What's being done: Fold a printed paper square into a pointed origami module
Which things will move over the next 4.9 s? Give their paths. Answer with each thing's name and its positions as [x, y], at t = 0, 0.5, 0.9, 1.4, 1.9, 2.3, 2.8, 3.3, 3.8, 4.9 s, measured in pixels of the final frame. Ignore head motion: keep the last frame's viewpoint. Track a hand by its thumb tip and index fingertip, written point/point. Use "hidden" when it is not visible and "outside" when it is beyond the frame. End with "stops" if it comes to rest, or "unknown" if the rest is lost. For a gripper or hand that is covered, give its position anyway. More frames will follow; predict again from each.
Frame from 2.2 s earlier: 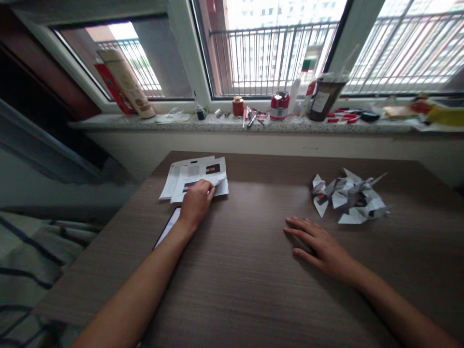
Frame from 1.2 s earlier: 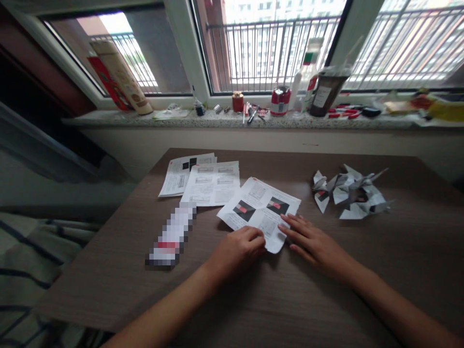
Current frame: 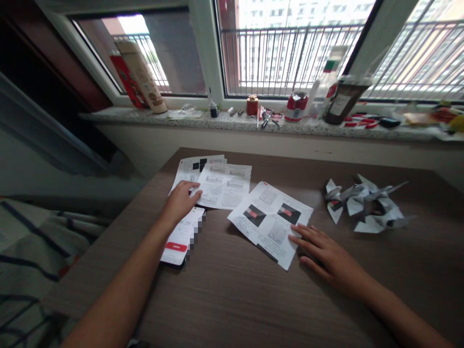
printed paper square with dark photos: [270, 222] [270, 222] [270, 222] [274, 225] [281, 240] [282, 242] [287, 241] [286, 240] [286, 239] [275, 216]
printed paper square with grey diagrams: [223, 186] [204, 174] stops
left hand: [201, 191]/[200, 185] [186, 183]/[182, 177] [197, 186]/[193, 176] [274, 241]/[270, 217] [285, 262]/[288, 232] [284, 264]/[289, 234] [281, 261]/[286, 233] [280, 259]/[285, 231] [280, 259]/[286, 231] [279, 260]/[287, 234]
right hand: [303, 259]/[290, 239] [303, 260]/[289, 239] [303, 260]/[289, 239] [304, 265]/[290, 247] [299, 256]/[289, 232] [299, 261]/[289, 234] [308, 242]/[301, 218] [304, 242]/[299, 218] unknown

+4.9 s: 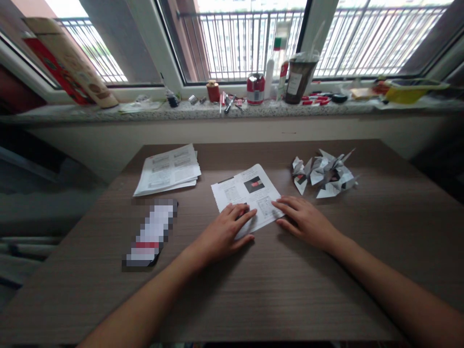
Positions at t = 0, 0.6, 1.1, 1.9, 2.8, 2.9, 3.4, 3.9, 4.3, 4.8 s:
printed paper square with dark photos: [248, 199] [250, 201] [251, 201] [251, 201] [253, 202] [253, 206] [256, 208] [261, 215] [256, 216] [251, 218]
left hand: [252, 238]/[259, 213] [251, 237]/[258, 216] [251, 236]/[258, 217] [251, 233]/[257, 217] [237, 217]/[243, 217] [237, 214]/[241, 215] [239, 210]/[242, 201] [241, 214]/[246, 206] [232, 214]/[222, 190] [229, 216]/[207, 188]
right hand: [280, 222]/[270, 204] [281, 227]/[271, 210] [281, 227]/[272, 211] [282, 223]/[275, 215] [288, 212]/[287, 215] [287, 209]/[287, 214] [281, 204]/[282, 208] [279, 211]/[271, 204] [279, 213]/[271, 206] [276, 217]/[269, 208]

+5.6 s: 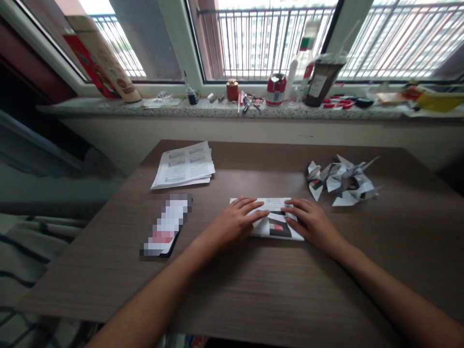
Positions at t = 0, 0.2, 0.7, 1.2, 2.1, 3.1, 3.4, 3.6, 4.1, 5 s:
printed paper square with dark photos: [265, 218] [267, 219] [269, 221] [269, 221] [268, 220] [277, 237] [289, 249] [287, 257] stops
left hand: [251, 223]/[269, 213] [263, 231]/[274, 218] [267, 228]/[274, 217] [279, 223]/[274, 204] [276, 216]/[274, 202] [277, 213]/[274, 213] [284, 219]/[282, 218] [281, 209]/[279, 211] [277, 205]/[271, 211] [277, 204]/[269, 210]
right hand: [289, 219]/[282, 211] [290, 217]/[283, 210] [291, 214]/[286, 201] [291, 212]/[287, 203] [293, 213]/[290, 202] [301, 204]/[297, 200] [299, 207]/[297, 206] [293, 211]/[292, 210] [297, 211]/[296, 210] [300, 208]/[295, 210]

